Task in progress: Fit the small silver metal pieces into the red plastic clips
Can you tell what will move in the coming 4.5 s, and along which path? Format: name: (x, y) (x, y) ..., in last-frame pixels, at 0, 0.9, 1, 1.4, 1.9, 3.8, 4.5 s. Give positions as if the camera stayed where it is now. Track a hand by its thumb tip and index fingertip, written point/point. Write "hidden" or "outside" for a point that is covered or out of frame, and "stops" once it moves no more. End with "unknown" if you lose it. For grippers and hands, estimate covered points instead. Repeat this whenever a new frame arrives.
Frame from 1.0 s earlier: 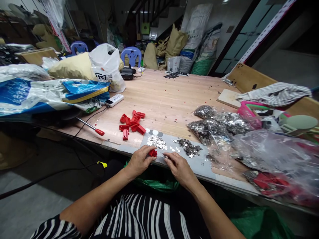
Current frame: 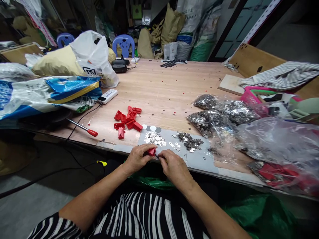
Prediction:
left hand: (155, 157)/(158, 147) (154, 156)/(158, 147) (153, 157)/(157, 147) (154, 158)/(157, 150) (153, 157)/(155, 148) (149, 144)/(153, 146) (147, 144)/(152, 146)

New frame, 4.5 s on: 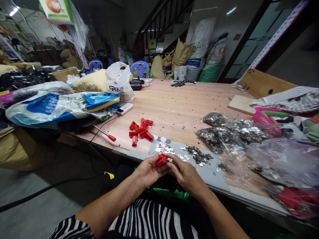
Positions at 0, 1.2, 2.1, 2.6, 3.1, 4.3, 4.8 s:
small yellow-handled screwdriver: hidden (171, 168) (169, 167) hidden hidden hidden (195, 164)
left hand: (158, 153)/(163, 155) (166, 167)/(167, 157) (166, 168)/(167, 160) (164, 156)/(164, 159) (163, 157)/(165, 159) (158, 168)/(159, 166) (136, 141)/(135, 136)
right hand: (169, 163)/(164, 155) (173, 167)/(169, 165) (171, 166)/(168, 166) (173, 168)/(167, 156) (173, 166)/(168, 160) (190, 164)/(189, 164) (190, 163)/(190, 163)

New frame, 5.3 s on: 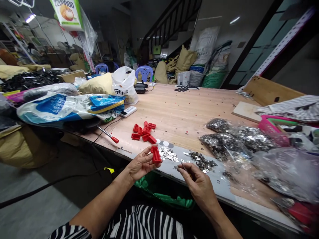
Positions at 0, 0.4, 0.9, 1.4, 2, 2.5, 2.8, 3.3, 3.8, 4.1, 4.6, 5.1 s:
red plastic clip: (156, 155) (161, 161) (164, 165) (166, 172) (167, 177) (168, 177) (168, 176) (167, 176) (168, 177) (168, 179) (172, 176) (173, 182)
small yellow-handled screwdriver: (186, 169) (187, 170) (188, 171) (181, 172) (180, 175) (181, 172) (183, 174) (183, 172) (183, 173) (182, 172) (187, 174) (187, 182)
small dark metal piece: (176, 167) (175, 167) (175, 167) (172, 168) (171, 172) hidden hidden hidden hidden hidden hidden hidden
left hand: (154, 154)/(155, 145) (160, 163)/(162, 152) (161, 164)/(165, 155) (163, 165)/(169, 168) (166, 169)/(169, 167) (166, 169)/(170, 167) (167, 169)/(169, 166) (166, 169)/(168, 165) (166, 170)/(169, 167) (167, 172)/(170, 170) (170, 169)/(174, 169) (176, 188)/(177, 178)
right hand: (179, 169)/(178, 167) (180, 170)/(178, 168) (179, 170)/(178, 168) (176, 171)/(171, 169) (174, 174)/(169, 175) (175, 172)/(178, 177) (175, 172)/(176, 178) (178, 171)/(178, 175) (176, 172)/(177, 176) (174, 174)/(178, 175) (177, 173)/(181, 175) (178, 180)/(178, 176)

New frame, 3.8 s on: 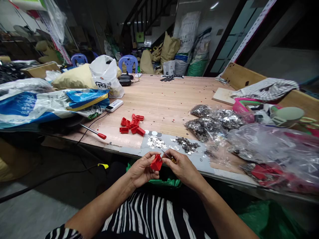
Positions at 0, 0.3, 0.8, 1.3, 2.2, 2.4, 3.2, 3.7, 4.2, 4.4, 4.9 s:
red plastic clip: (157, 163) (157, 165) (160, 162) (162, 166) (157, 164) (153, 159) (150, 152) (151, 151) (153, 152) stops
small yellow-handled screwdriver: (170, 157) (170, 157) (174, 158) (174, 164) (170, 150) (166, 146) (165, 144) (169, 144) (165, 152) stops
small silver metal piece: hidden hidden hidden hidden hidden hidden hidden (164, 144) (159, 152) (159, 157) hidden
left hand: (155, 157)/(158, 154) (156, 158)/(159, 156) (159, 156)/(163, 156) (165, 172)/(166, 162) (160, 168)/(159, 159) (155, 163)/(155, 155) (152, 156)/(152, 149) (153, 154)/(152, 146) (154, 151)/(153, 143) (155, 153)/(155, 144) (157, 157)/(156, 146)
right hand: (164, 157)/(165, 161) (162, 159)/(166, 160) (166, 158)/(170, 159) (166, 165)/(166, 160) (168, 151)/(166, 151) (165, 148)/(163, 147) (163, 146)/(161, 145) (165, 145)/(164, 145) (160, 153)/(161, 156) (159, 158)/(159, 160) (166, 155)/(162, 151)

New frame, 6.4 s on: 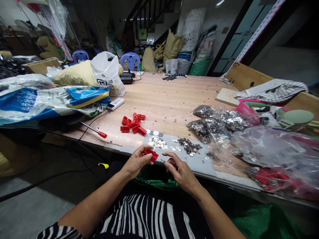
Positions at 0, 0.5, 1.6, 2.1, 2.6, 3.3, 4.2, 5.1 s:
red plastic clip: (142, 131) (142, 131) (142, 131) (143, 130) (147, 147) (159, 160) (157, 162) (159, 166)
small yellow-handled screwdriver: (166, 163) hidden (181, 148) (185, 150) (179, 152) (177, 158) (170, 165) (172, 164)
small dark metal piece: hidden hidden hidden hidden (173, 156) (167, 157) (163, 161) hidden
left hand: (153, 155)/(152, 149) (152, 155)/(153, 156) (159, 165)/(159, 161) (141, 133)/(145, 126) (150, 142)/(148, 140) (159, 155)/(159, 154) (164, 168)/(161, 158) (165, 170)/(161, 162)
right hand: (166, 162)/(161, 154) (163, 164)/(157, 155) (181, 149)/(179, 146) (181, 148)/(182, 149) (174, 152)/(175, 154) (169, 156)/(168, 156) (165, 164)/(162, 164) (163, 165)/(168, 165)

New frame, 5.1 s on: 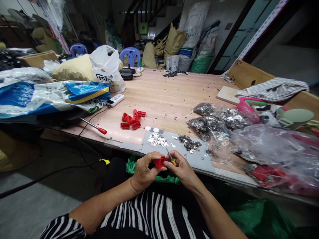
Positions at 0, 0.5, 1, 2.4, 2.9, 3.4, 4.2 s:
red plastic clip: (159, 163) (163, 169) (154, 157) (152, 151) (155, 149) stops
small yellow-handled screwdriver: (172, 160) (173, 165) (176, 148) (172, 141) (168, 151) (169, 155) (164, 157)
small silver metal piece: hidden hidden hidden (166, 144) (161, 151) (162, 158) hidden
left hand: (165, 167)/(162, 158) (168, 177)/(164, 165) (159, 161)/(152, 154) (156, 153)/(149, 147) (158, 150)/(153, 143) (160, 154)/(159, 144) (159, 156)/(162, 148)
right hand: (164, 161)/(168, 161) (168, 169)/(168, 164) (170, 148)/(169, 147) (168, 143)/(167, 144) (163, 151)/(162, 153) (163, 159)/(162, 157) (166, 158)/(161, 157)

